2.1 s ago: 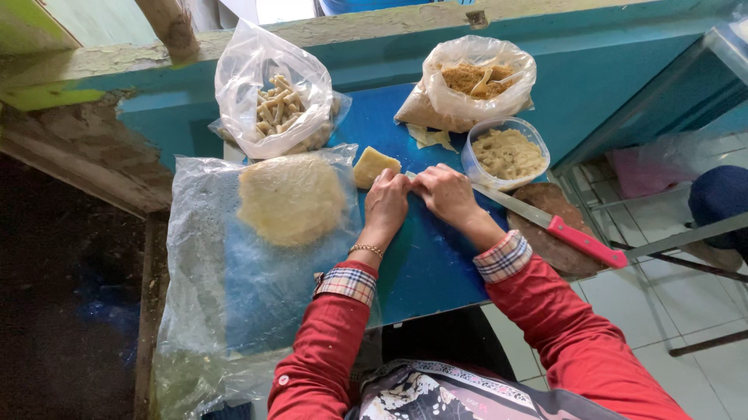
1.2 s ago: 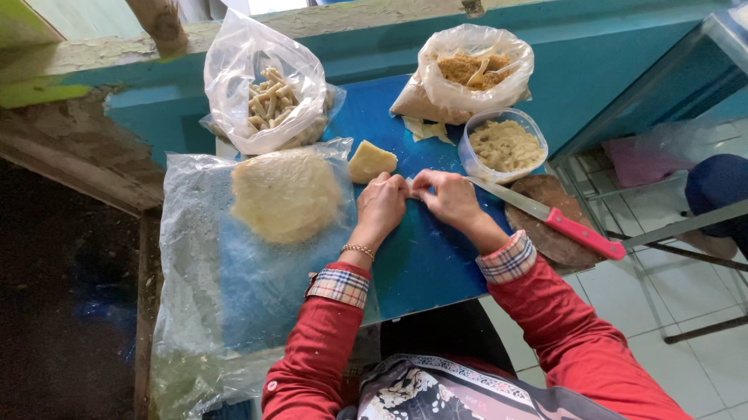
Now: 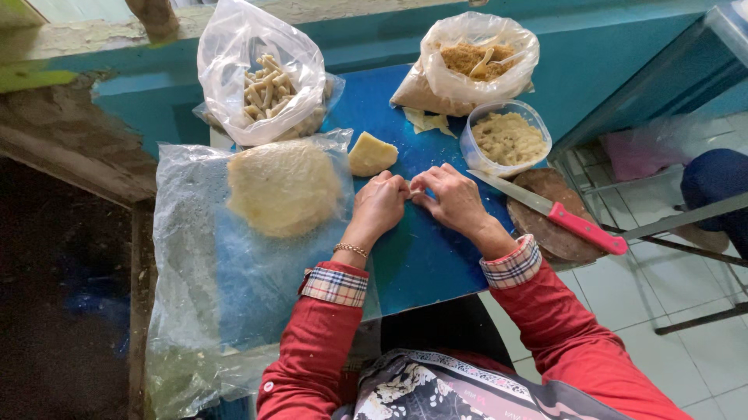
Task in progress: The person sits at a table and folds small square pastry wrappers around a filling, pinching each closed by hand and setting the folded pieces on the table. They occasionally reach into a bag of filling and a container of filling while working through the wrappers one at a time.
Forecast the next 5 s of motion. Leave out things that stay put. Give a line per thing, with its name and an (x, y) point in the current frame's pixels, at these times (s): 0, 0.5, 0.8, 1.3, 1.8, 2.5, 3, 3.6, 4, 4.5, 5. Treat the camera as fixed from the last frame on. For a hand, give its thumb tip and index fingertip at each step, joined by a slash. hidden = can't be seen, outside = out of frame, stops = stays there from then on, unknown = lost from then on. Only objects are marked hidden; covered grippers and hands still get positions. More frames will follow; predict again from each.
small rolled pastry: (410, 190) (410, 188) (404, 183) (376, 82) hidden hidden hidden hidden hidden hidden hidden
wedge-shaped stack of pastry wrappers: (372, 155) (372, 155) (372, 155) (372, 155) (372, 155) (362, 156) (364, 154) (407, 103) (385, 166) (389, 196) (389, 208)
left hand: (405, 192)/(405, 194) (401, 192)/(401, 192) (397, 172)/(396, 169) (384, 155)/(384, 154) (330, 143)/(332, 134) (332, 140)/(337, 137) (336, 140)/(341, 137) (379, 177)/(374, 175) (382, 171)/(388, 167) (398, 210)/(394, 200) (391, 219)/(393, 213)
right hand: (415, 199)/(417, 190) (417, 193)/(415, 179) (412, 194)/(409, 177) (388, 89)/(392, 86) (359, 115)/(358, 107) (373, 158)/(377, 154) (373, 151)/(377, 148) (421, 95)/(415, 96) (398, 188)/(400, 169) (409, 205)/(404, 200) (409, 217)/(405, 212)

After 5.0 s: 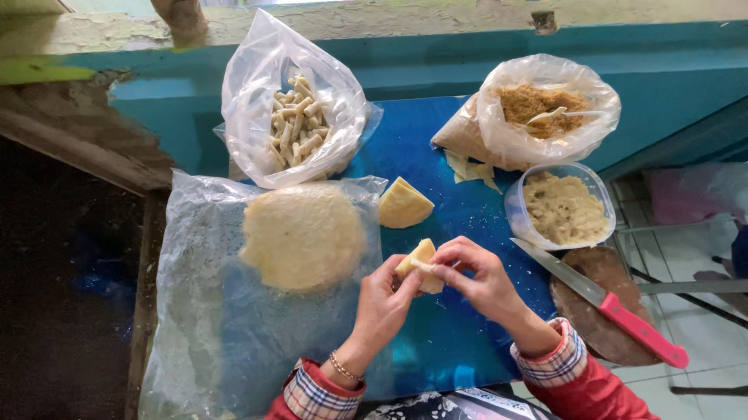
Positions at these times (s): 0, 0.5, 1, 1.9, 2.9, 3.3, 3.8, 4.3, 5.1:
wedge-shaped stack of pastry wrappers: (420, 262) (423, 264) (421, 262) (418, 261) (382, 240) (396, 244) (418, 258) (386, 244) (383, 243)
thin pastry wrapper: hidden hidden hidden hidden hidden hidden (427, 272) (475, 232) (429, 282)
left hand: (420, 271)/(422, 262) (425, 278)/(424, 264) (424, 277)/(423, 256) (423, 278)/(421, 256) (376, 255)/(376, 237) (393, 258)/(390, 241) (421, 269)/(419, 252) (379, 250)/(378, 237) (376, 248)/(375, 237)
right hand: (439, 270)/(435, 265) (441, 276)/(437, 270) (438, 278)/(433, 270) (436, 279)/(436, 269) (428, 273)/(434, 262) (442, 257)/(445, 250) (435, 272)/(436, 259) (477, 238)/(477, 233) (441, 285)/(445, 277)

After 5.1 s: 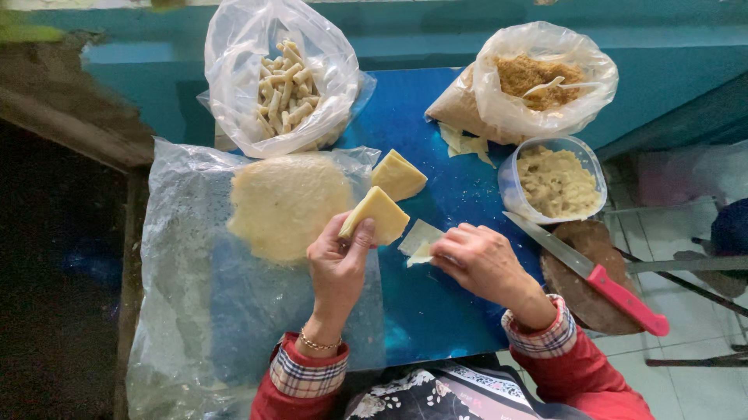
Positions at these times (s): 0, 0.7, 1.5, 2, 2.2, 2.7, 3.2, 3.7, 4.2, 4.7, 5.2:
wedge-shaped stack of pastry wrappers: (376, 216) (373, 216) (372, 217) (379, 219) (394, 226) (416, 234) (423, 231) (425, 234) (425, 235) (421, 237) (423, 229)
thin pastry wrapper: (422, 255) (416, 259) (422, 260) (428, 260) (430, 270) stops
left hand: (369, 222)/(368, 211) (367, 223)/(366, 210) (365, 222)/(366, 212) (372, 226)/(371, 212) (387, 231)/(388, 220) (413, 258)/(420, 235) (414, 253)/(424, 230) (417, 257)/(428, 229) (419, 256)/(429, 227) (412, 249)/(422, 229) (413, 244)/(419, 220)
right hand: (433, 260)/(437, 252) (426, 280)/(432, 263) (437, 260)/(448, 255) (446, 262)/(456, 256) (452, 250)/(457, 245) (426, 259)/(428, 248) (423, 259)/(430, 244) (427, 263)/(431, 251) (429, 258)/(432, 252) (436, 252)/(437, 248) (439, 241)/(446, 236)

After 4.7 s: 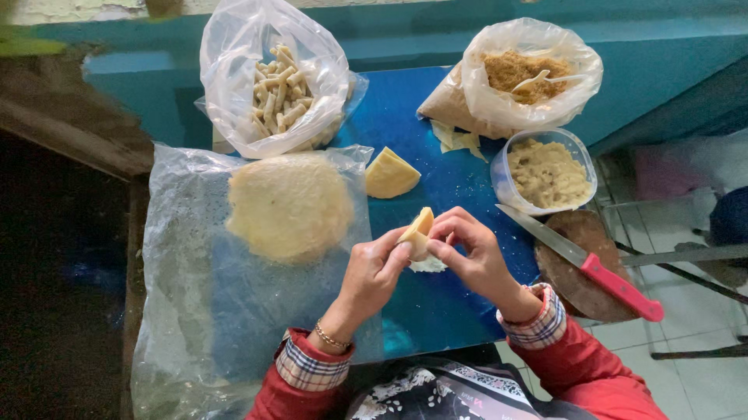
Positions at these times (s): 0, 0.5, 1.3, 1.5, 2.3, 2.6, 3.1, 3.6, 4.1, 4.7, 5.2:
wedge-shaped stack of pastry wrappers: (417, 232) (419, 225) (398, 213) (398, 213) (399, 214) (398, 212) (398, 212) (430, 235) (434, 246) (410, 230) (405, 224)
thin pastry wrapper: hidden (426, 237) (451, 280) (429, 280) (438, 287) (423, 277) (406, 289) (417, 302) stops
thin pastry wrapper: hidden hidden hidden hidden hidden hidden hidden hidden (448, 250) (477, 264) (425, 303)
left hand: (409, 244)/(418, 224) (409, 239)/(414, 215) (381, 218)/(394, 208) (381, 218)/(395, 207) (383, 218)/(398, 208) (382, 217)/(397, 206) (381, 217)/(395, 206) (413, 236)/(429, 231) (421, 252)/(436, 239) (394, 232)/(407, 225) (390, 228)/(402, 219)
right hand: (432, 246)/(433, 242) (435, 235)/(442, 231) (459, 269)/(467, 267) (435, 278)/(444, 274) (448, 272)/(458, 272) (423, 278)/(433, 277) (406, 291)/(419, 280) (439, 264)/(450, 251) (460, 246)/(453, 243) (496, 256)/(491, 253) (417, 312)/(423, 306)

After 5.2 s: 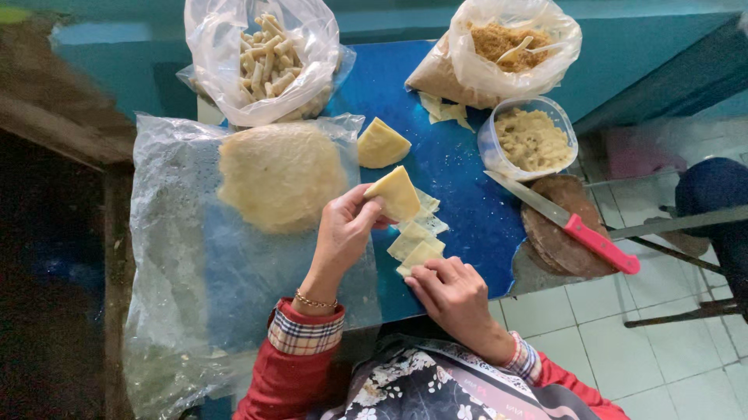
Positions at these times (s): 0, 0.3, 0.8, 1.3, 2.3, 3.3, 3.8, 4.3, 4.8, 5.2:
wedge-shaped stack of pastry wrappers: (395, 194) (406, 201) (426, 207) (399, 161) (379, 132) stops
left hand: (380, 199)/(391, 191) (392, 203)/(402, 200) (408, 216)/(428, 220) (385, 172)/(397, 163) (410, 260)/(415, 250) (405, 278)/(412, 263) stops
right hand: (409, 280)/(414, 274) (429, 263)/(432, 253) (425, 228)/(431, 218) (451, 213)/(453, 198) (504, 180)/(518, 163) (453, 247)/(423, 233) (455, 226)/(420, 212) (451, 206)/(418, 189) (449, 189)/(410, 178) (451, 184)/(425, 178)

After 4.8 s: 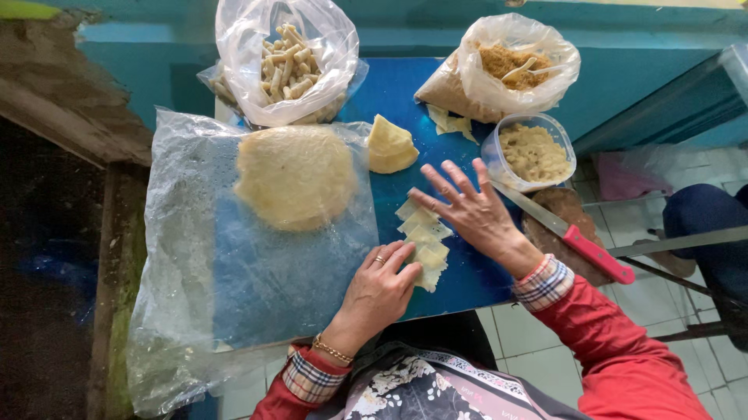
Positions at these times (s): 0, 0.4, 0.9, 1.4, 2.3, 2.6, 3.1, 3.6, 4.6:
small white plastic spoon: (520, 70) (520, 70) (520, 70) (520, 70) (520, 70) (520, 70) (520, 70) (506, 74) (497, 69)
right hand: (452, 200)/(415, 187) (454, 195)/(430, 188) (436, 192)/(421, 182) (446, 199)/(417, 187) (435, 261)/(415, 221) (429, 232)/(415, 192) (485, 198)/(515, 167) (512, 63)/(512, 61) (516, 54)/(516, 59)

